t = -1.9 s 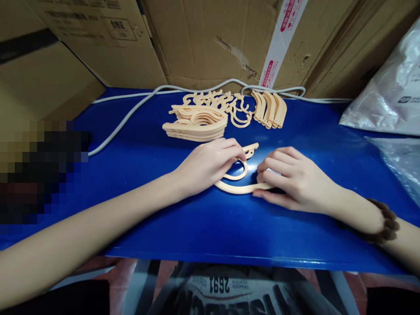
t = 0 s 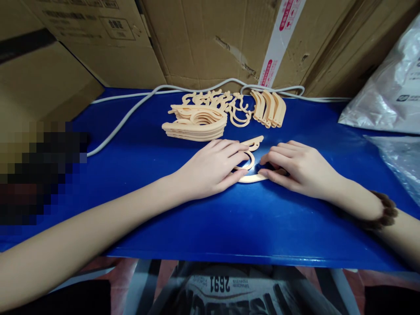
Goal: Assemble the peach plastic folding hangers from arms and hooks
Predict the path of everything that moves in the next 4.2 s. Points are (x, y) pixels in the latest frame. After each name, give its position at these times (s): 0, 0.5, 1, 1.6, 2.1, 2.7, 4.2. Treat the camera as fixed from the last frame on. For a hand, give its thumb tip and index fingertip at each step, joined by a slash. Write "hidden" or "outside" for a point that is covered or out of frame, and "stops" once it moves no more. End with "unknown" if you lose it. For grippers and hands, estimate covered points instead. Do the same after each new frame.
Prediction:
right hand: (261, 172)/(263, 169) (262, 170)/(266, 169) (262, 169)/(265, 169) (263, 168)/(266, 169) (263, 169)/(265, 169) (262, 168)/(266, 168) (262, 180)/(255, 170)

